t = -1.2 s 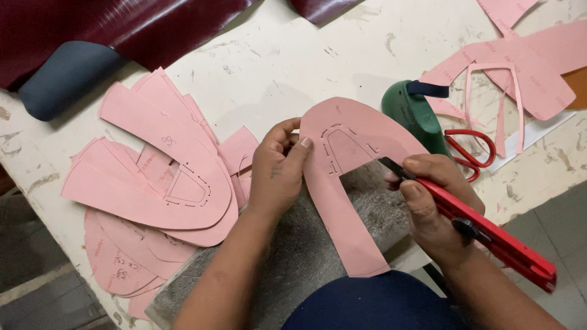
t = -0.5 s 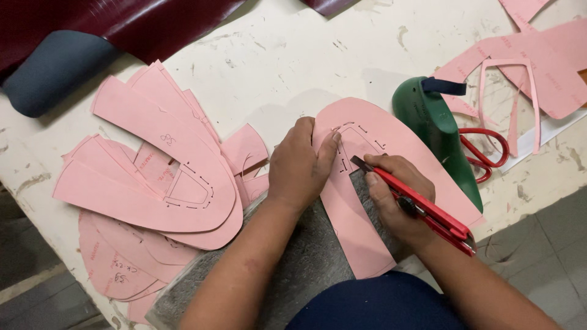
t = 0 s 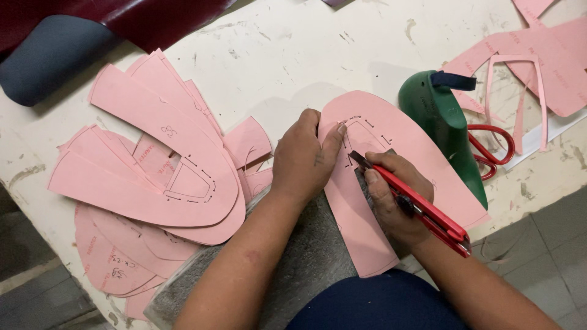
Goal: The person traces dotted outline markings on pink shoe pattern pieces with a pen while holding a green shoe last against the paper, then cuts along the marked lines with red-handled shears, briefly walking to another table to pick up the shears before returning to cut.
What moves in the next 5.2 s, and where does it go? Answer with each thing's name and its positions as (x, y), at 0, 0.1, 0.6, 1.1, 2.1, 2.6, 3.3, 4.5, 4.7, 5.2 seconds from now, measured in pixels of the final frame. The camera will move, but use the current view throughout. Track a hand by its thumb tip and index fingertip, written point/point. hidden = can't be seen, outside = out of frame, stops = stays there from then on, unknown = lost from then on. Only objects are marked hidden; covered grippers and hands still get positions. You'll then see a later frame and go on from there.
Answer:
red utility knife: (415, 203) (413, 203) (393, 219) (392, 219) (388, 222) (409, 226) (401, 216) (393, 224) (393, 226) (449, 226)
right hand: (371, 173)/(370, 156) (370, 173)/(370, 156) (363, 179)/(366, 162) (365, 180)/(368, 166) (365, 180)/(369, 168) (373, 184)/(375, 172) (367, 181)/(371, 165) (368, 183)/(370, 172) (367, 184)/(371, 174) (412, 193)/(414, 174)

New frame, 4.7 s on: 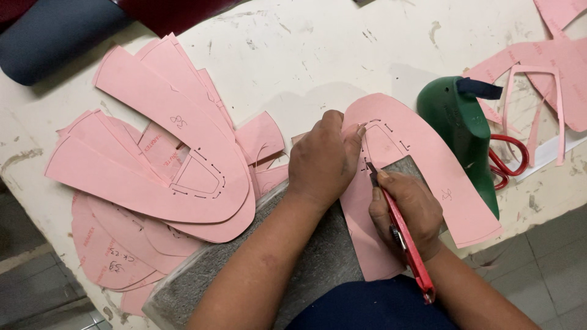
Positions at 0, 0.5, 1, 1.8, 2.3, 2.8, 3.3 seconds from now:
pink U-shaped shoe pattern piece: (386, 149) (385, 151) (380, 139) (400, 133) (399, 130) stops
red utility knife: (403, 232) (458, 234) (545, 279) (432, 201) (430, 202) (423, 208) (444, 202)
left hand: (363, 130)/(339, 128) (359, 129)/(341, 135) (335, 104)/(337, 110) (370, 108)/(348, 103) (370, 106)/(347, 99) (371, 108)/(349, 98) (374, 106)/(353, 96)
right hand: (378, 188)/(383, 178) (423, 200)/(425, 181) (514, 244)/(512, 226) (395, 166)/(398, 150) (395, 166)/(398, 152) (391, 168)/(397, 152) (399, 172)/(400, 157)

